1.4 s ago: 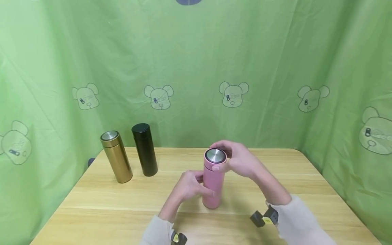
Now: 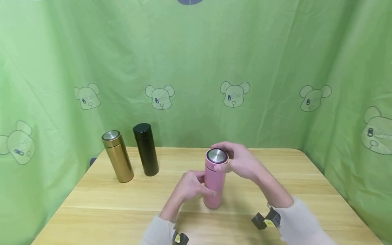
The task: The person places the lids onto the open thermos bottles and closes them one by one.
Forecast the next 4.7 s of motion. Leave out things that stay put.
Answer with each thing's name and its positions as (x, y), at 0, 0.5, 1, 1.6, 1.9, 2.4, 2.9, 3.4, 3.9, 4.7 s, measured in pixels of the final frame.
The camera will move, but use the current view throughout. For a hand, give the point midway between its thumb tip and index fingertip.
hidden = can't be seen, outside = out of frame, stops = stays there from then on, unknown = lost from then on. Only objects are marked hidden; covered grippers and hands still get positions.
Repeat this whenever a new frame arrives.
pink thermos bottle: (214, 187) (214, 188) (215, 188) (214, 188) (215, 188) (215, 188) (215, 188) (205, 179) (177, 166) (162, 166)
pink thermos lid with steel top: (217, 159) (217, 159) (217, 159) (217, 159) (217, 160) (218, 159) (218, 159) (207, 151) (176, 140) (158, 140)
left hand: (225, 184) (226, 185) (226, 186) (225, 185) (226, 186) (226, 186) (226, 186) (216, 177) (191, 165) (174, 164)

